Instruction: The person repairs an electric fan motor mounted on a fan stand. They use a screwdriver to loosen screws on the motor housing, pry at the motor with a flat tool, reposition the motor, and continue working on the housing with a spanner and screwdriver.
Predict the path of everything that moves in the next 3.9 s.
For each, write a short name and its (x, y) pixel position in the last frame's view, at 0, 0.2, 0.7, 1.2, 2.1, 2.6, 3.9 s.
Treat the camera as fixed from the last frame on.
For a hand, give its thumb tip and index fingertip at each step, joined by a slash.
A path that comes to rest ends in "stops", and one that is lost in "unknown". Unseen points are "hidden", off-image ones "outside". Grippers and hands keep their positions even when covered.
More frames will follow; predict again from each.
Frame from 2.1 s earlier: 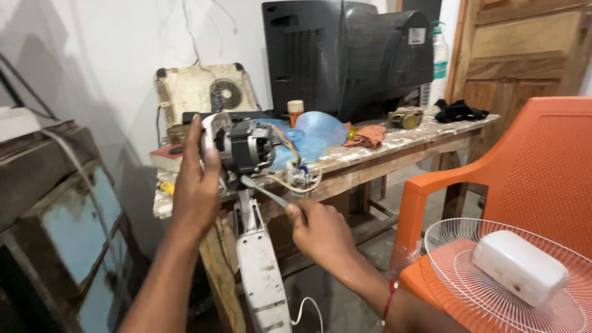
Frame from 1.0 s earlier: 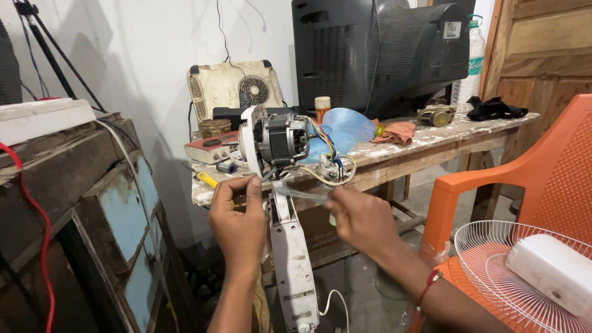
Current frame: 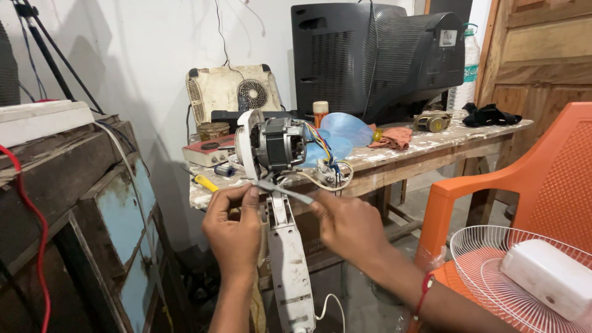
grey toothbrush: (294, 195) (305, 185) (290, 195) (287, 190) (275, 200) (261, 203) (276, 195)
left hand: (254, 189)/(251, 188) (254, 191)/(252, 190) (260, 194)/(257, 193) (239, 174)/(237, 169) (241, 173)/(242, 167) (246, 172)/(247, 169) (245, 176)/(245, 172)
right hand: (318, 201)/(324, 201) (321, 196)/(329, 200) (305, 207)/(313, 210) (303, 199)/(306, 208) (282, 218)/(288, 229) (259, 224)/(266, 230) (283, 215)/(290, 217)

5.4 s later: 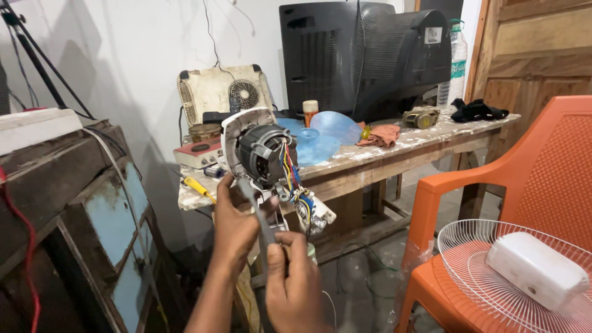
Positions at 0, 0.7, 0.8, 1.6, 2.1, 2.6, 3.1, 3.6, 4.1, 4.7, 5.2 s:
grey toothbrush: (261, 217) (253, 200) (253, 203) (250, 202) (261, 205) (261, 203) (258, 200) (264, 199) (258, 202) (255, 204) (251, 205)
left hand: (273, 200)/(236, 175) (237, 180)/(243, 181) (236, 181)/(243, 183) (239, 180)/(244, 184) (239, 181)/(244, 185) (243, 180)/(247, 187) (242, 176)/(230, 165) (238, 168)/(234, 163) (234, 169)/(236, 162) (230, 167)/(239, 173) (233, 168)/(245, 174)
right hand: (273, 244)/(276, 237) (258, 223)/(262, 224) (259, 225)/(262, 225) (251, 227)/(254, 233) (261, 226)/(265, 230) (265, 223)/(265, 230) (263, 219)/(267, 225) (269, 219)/(273, 224) (262, 218)/(266, 223) (256, 225)/(266, 225) (248, 226)/(251, 231)

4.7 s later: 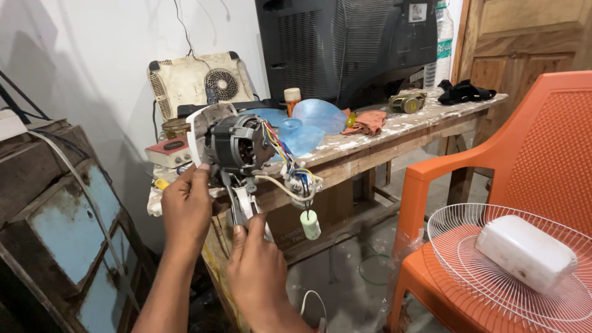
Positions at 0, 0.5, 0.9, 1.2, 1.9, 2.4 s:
grey toothbrush: (234, 204) (230, 205) (233, 203) (233, 205) (257, 202) (241, 198)
fan motor with white housing on stand: (234, 143) (239, 144) (240, 142) (237, 143) (247, 142) (247, 142)
left hand: (204, 166)/(216, 171) (208, 166)/(223, 172) (210, 166)/(226, 172) (209, 168)/(225, 169) (219, 168)/(227, 162) (219, 167)/(221, 160)
right hand: (237, 226)/(248, 225) (228, 228)/(232, 233) (232, 225)/(229, 232) (233, 227)/(234, 234) (270, 228)/(280, 228) (250, 219)/(258, 220)

